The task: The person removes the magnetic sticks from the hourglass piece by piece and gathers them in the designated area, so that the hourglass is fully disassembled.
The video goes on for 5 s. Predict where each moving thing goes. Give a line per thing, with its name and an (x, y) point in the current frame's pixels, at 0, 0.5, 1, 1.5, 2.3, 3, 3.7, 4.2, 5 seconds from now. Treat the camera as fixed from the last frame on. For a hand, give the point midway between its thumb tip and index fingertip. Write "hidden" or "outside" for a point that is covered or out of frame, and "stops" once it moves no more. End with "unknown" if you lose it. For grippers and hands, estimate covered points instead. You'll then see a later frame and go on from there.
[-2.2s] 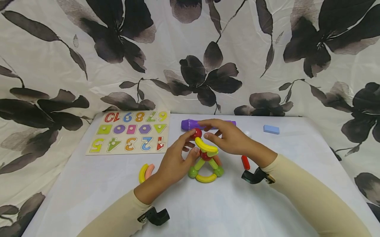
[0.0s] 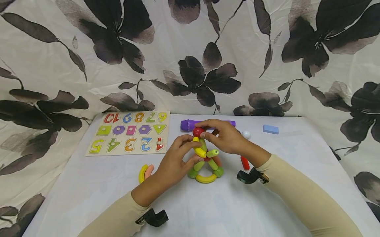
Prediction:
yellow curved magnetic stick: (199, 149) (197, 149) (197, 150) (184, 154) (173, 175) (172, 174) (156, 172) stops
left hand: (196, 153) (195, 153) (195, 153) (182, 158) (171, 176) (172, 173) (157, 172) (157, 173) (195, 147)

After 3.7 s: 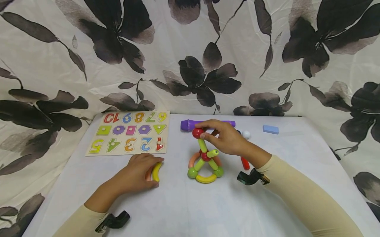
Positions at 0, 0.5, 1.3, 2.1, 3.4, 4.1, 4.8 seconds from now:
red magnetic ball: (197, 133) (197, 133) (197, 133) (200, 134) (210, 126) (244, 127) (256, 136)
left hand: (157, 172) (157, 173) (195, 147) (200, 148) stops
right hand: (193, 132) (193, 132) (193, 132) (195, 134) (205, 126) (237, 126) (253, 134)

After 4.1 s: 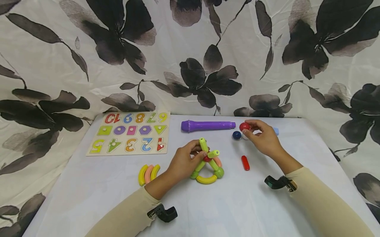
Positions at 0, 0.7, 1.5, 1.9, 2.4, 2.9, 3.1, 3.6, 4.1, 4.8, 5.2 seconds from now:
red magnetic ball: (245, 128) (256, 137) stops
light green magnetic stick: (214, 153) (214, 153) (214, 153) (214, 153) (214, 153) (213, 154) (214, 154) (216, 149) (238, 142) (252, 149) (251, 157)
right hand: (238, 127) (253, 135) (253, 136) (239, 135) (211, 153) (206, 155) (206, 155) (210, 149) (231, 142) (244, 150) (244, 158)

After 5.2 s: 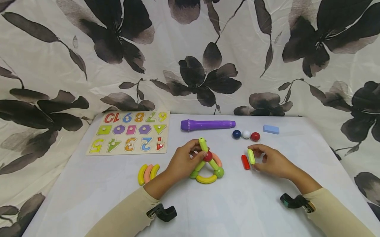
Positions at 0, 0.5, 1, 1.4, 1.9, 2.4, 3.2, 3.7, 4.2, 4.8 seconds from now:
light green magnetic stick: (203, 145) (203, 145) (203, 145) (203, 145) (203, 145) (203, 145) (217, 140) (236, 142) (252, 149) (256, 159)
right hand: (244, 157) (243, 161) (243, 160) (231, 149) (202, 142) (195, 146) (209, 140) (228, 143) (243, 150) (247, 160)

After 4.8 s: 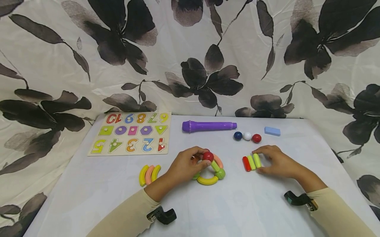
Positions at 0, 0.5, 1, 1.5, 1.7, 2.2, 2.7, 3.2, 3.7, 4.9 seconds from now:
red magnetic ball: (208, 157) (208, 157) (208, 157) (208, 157) (208, 158) (208, 158) (208, 157) (208, 157) (208, 157) (250, 135)
left hand: (203, 157) (204, 157) (199, 161) (198, 164) (198, 165) (198, 166) (198, 165) (198, 165) (198, 164) (197, 167)
right hand: (248, 161) (247, 161) (227, 154) (202, 159) (200, 158) (201, 159) (201, 158) (201, 158) (201, 158) (245, 135)

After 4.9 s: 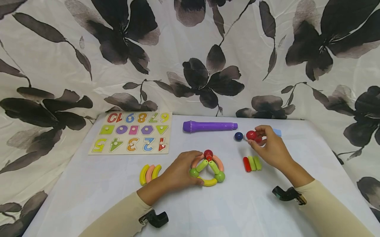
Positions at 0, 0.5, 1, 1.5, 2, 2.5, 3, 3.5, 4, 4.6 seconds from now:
red magnetic ball: (251, 136) (269, 135) (270, 138) (266, 139) stops
light green magnetic stick: (214, 167) (214, 167) (214, 167) (214, 167) (214, 167) (214, 167) (214, 167) (209, 164) (210, 165) (219, 156)
right hand: (246, 136) (263, 134) (264, 137) (259, 139) (260, 138) (232, 148) (210, 167) (205, 164) (204, 165) (213, 157)

